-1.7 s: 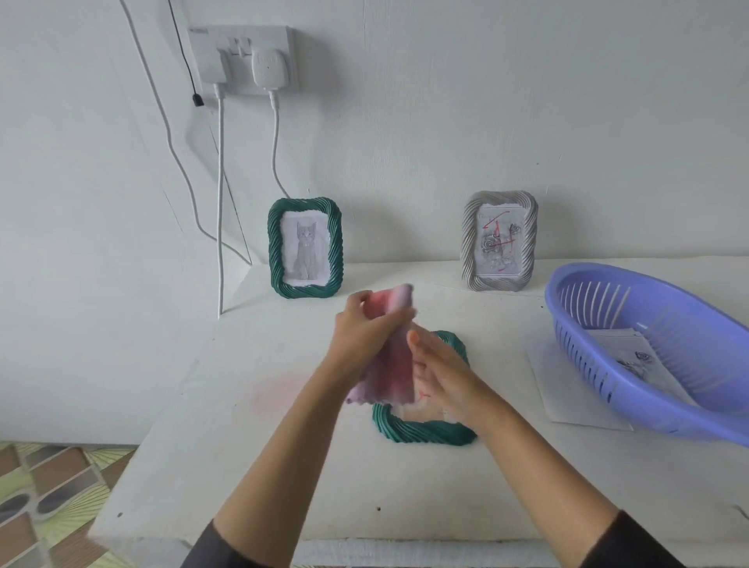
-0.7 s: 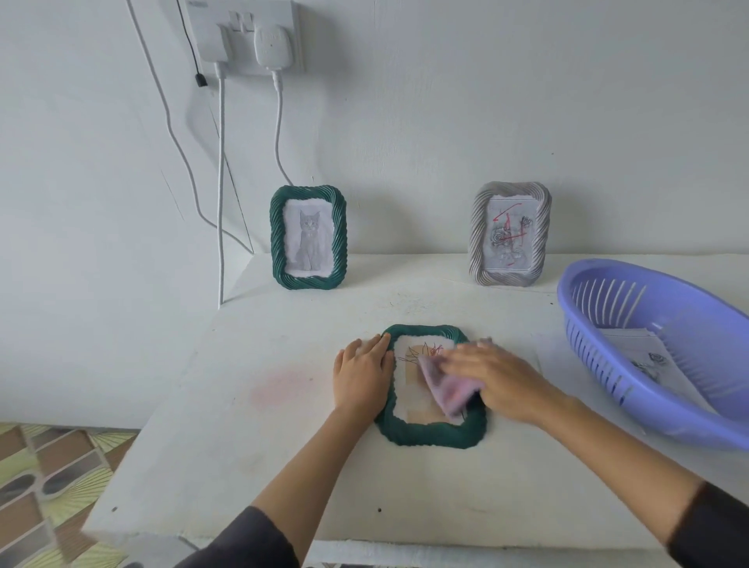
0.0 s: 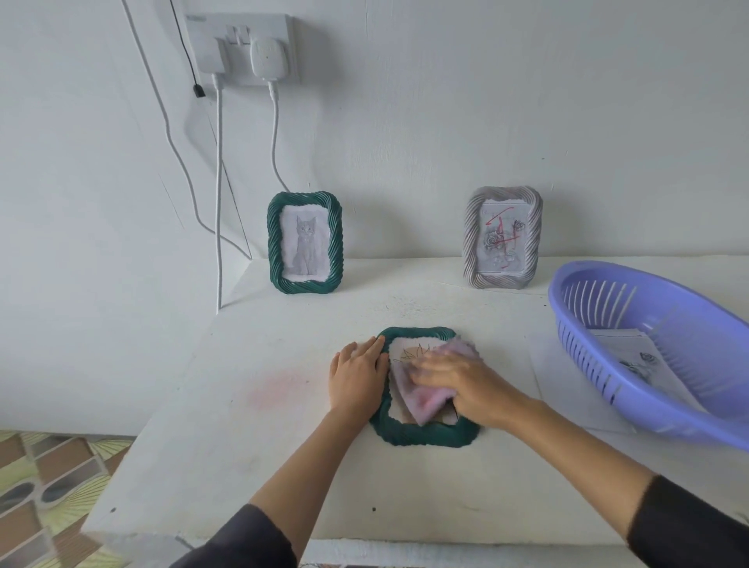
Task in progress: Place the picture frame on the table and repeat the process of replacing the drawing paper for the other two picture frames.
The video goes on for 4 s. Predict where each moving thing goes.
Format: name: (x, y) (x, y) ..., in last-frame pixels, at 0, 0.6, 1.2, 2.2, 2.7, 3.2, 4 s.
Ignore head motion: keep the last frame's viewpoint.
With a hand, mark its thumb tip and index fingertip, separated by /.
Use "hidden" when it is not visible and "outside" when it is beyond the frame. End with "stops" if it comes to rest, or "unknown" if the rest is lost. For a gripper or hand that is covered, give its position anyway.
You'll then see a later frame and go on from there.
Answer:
pink and red cloth: (428, 384) (460, 405) (464, 396) (316, 348) (303, 371) (278, 366) (278, 366)
green frame with flower drawing: (425, 385) (423, 385) (423, 385) (425, 384) (423, 384) (425, 386) (415, 245)
left hand: (381, 351)/(380, 331) (382, 350)/(380, 332) (382, 350)/(381, 331) (303, 317)/(293, 291) (293, 339)/(281, 317) (386, 369)/(377, 379) (382, 251)/(373, 219)
right hand: (447, 377)/(406, 363) (479, 396)/(432, 390) (490, 386)/(439, 381) (455, 342)/(456, 327) (453, 366)/(455, 337) (455, 374)/(465, 386) (432, 249)/(438, 242)

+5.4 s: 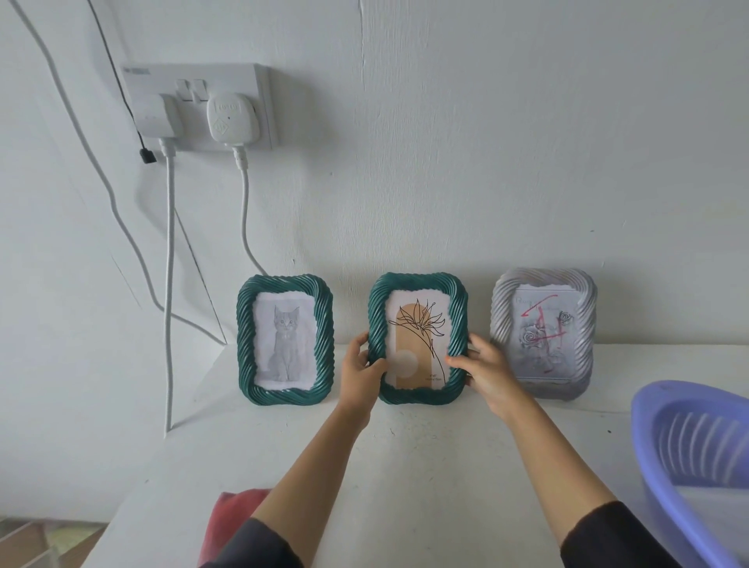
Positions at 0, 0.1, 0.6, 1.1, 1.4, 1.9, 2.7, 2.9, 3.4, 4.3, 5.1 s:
grey picture frame: (543, 334) (543, 334) (543, 334) (543, 334) (543, 334) (543, 334) (545, 335) (540, 334) (542, 330) outside outside
left hand: (387, 364)/(376, 334) (387, 365)/(376, 335) (384, 370)/(375, 341) (385, 372)/(373, 342) (378, 376)/(357, 336) (380, 388)/(368, 356) (508, 364)/(497, 301) (503, 348)/(494, 300) (485, 348)/(493, 294) (427, 459)/(435, 452) (396, 551)/(411, 517)
right hand: (443, 361)/(443, 335) (443, 361)/(443, 336) (445, 365)/(452, 335) (446, 369)/(452, 340) (444, 386)/(452, 353) (459, 427)/(482, 390) (608, 352)/(620, 282) (592, 348)/(598, 278) (600, 330)/(599, 266) (463, 541)/(452, 446) outside

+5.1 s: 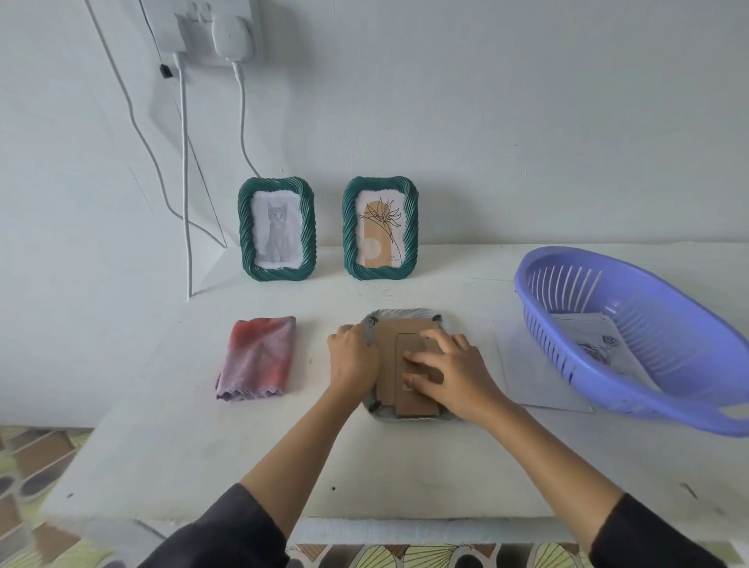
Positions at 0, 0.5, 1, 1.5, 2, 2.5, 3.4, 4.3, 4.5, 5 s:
brown cardboard frame backing: (407, 364) (411, 367) (412, 370) (412, 363) (415, 360) (416, 364) (416, 362) (417, 361) (419, 360) (422, 352)
left hand: (358, 348)/(370, 336) (378, 320)/(381, 319) (383, 313)/(381, 315) (373, 307)/(378, 307) (387, 368)/(385, 357) (395, 409)/(384, 387) (394, 419)/(388, 410) (377, 354)/(380, 350) (381, 349)/(383, 347) (391, 343)/(393, 323)
right hand: (404, 375)/(402, 353) (438, 321)/(430, 319) (438, 317)/(432, 323) (442, 321)/(432, 315) (448, 381)/(444, 370) (440, 412)/(448, 394) (440, 421)/(452, 419) (450, 352)/(444, 339) (451, 346)/(444, 339) (455, 342)/(446, 331)

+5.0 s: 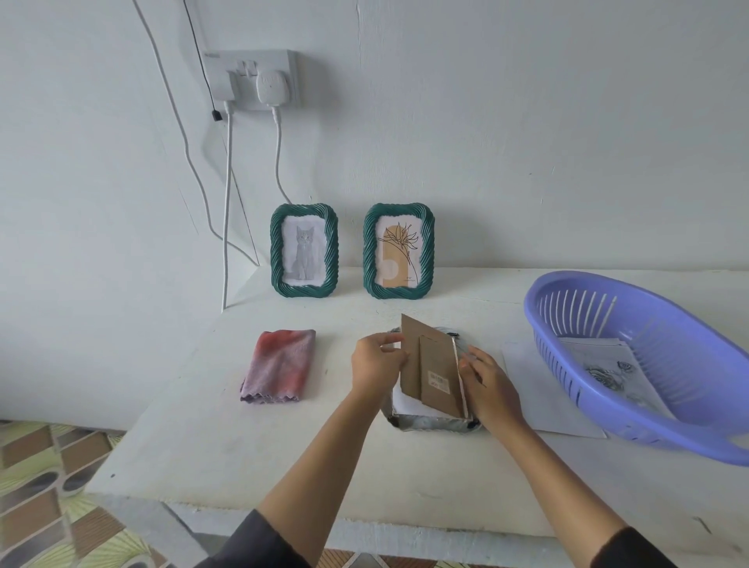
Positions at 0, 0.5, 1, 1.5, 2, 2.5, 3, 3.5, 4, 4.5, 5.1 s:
brown cardboard frame backing: (431, 368) (340, 362) (346, 369) stops
paper with dark pencil sketch: (412, 402) (412, 402) (412, 402) (418, 382) (467, 334) (562, 378) (560, 388) (549, 394) stops
paper with rose drawing: (610, 374) (610, 374) (610, 374) (610, 374) (610, 374) (610, 374) (610, 374) (612, 372) (628, 371) (590, 296) (430, 371)
purple plastic basket: (644, 363) (644, 363) (644, 363) (644, 363) (643, 358) (661, 353) (654, 357) (636, 357) (634, 356) (647, 363) (647, 363)
left hand: (401, 357)/(404, 339) (310, 352)/(319, 338) (329, 358)/(331, 362) (400, 372)/(389, 367) (427, 326)/(424, 326) (514, 370)/(501, 356) (529, 379)/(512, 364) (555, 327)/(546, 312) (562, 333)/(552, 316) (546, 300)/(551, 329) (397, 355)/(390, 344)
right hand: (463, 360)/(456, 349) (457, 365)/(454, 352) (451, 368)/(454, 353) (453, 362)/(453, 355) (561, 372)/(573, 349) (600, 339)/(615, 330) (563, 366)/(586, 376) (622, 398)/(649, 384) (675, 386)/(676, 393) (553, 325)/(562, 340) (452, 371)/(455, 354)

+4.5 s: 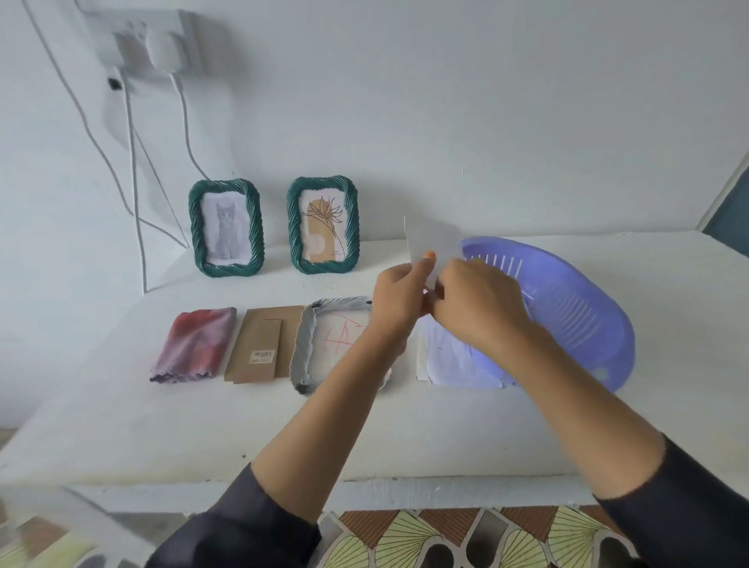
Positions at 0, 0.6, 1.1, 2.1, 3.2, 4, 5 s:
brown cardboard frame backing: (263, 343) (263, 343) (263, 343) (264, 344) (334, 320) (344, 341) (341, 344)
paper with rose drawing: (434, 252) (322, 337) (304, 335) (239, 335) (239, 335) (239, 335) hidden
left hand: (431, 262)/(429, 288) (309, 325)/(305, 316) (318, 346)/(310, 324) (260, 345)/(245, 325) (331, 316)/(312, 293) (341, 327)/(324, 321) (343, 339)/(321, 335)
right hand: (431, 285)/(442, 299) (364, 337)/(369, 322) (353, 345)/(368, 323) (355, 344)/(369, 324) (362, 307)/(363, 299) (366, 330)/(368, 318) (371, 312)/(367, 322)

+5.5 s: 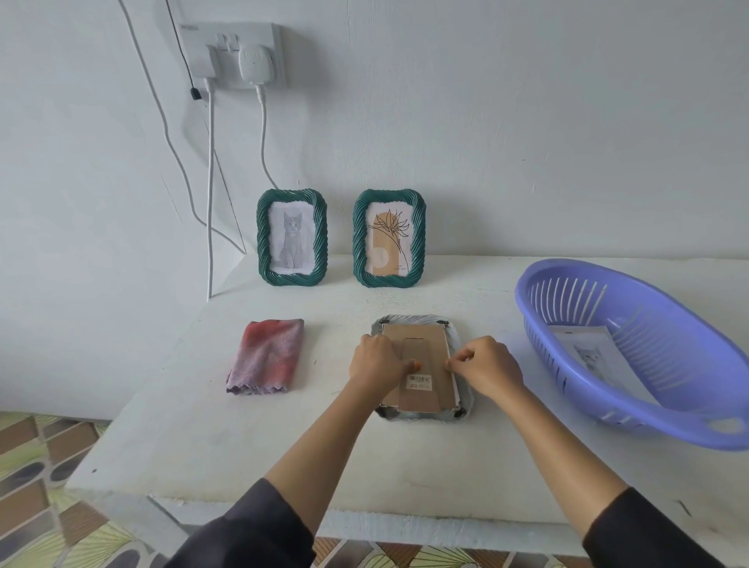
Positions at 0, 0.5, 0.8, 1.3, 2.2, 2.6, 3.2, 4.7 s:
left hand: (417, 358)/(390, 353) (406, 362)/(387, 355) (378, 373)/(375, 374) (380, 374)/(373, 371) (384, 376)/(373, 370) (382, 377)/(378, 372) (386, 382)/(375, 377) (414, 399)/(414, 363)
right hand: (448, 362)/(453, 370) (441, 367)/(449, 373) (444, 384)/(454, 388) (444, 381)/(447, 380) (441, 396)/(451, 375) (442, 399)/(453, 381) (442, 391)/(453, 396) (451, 405)/(452, 399)

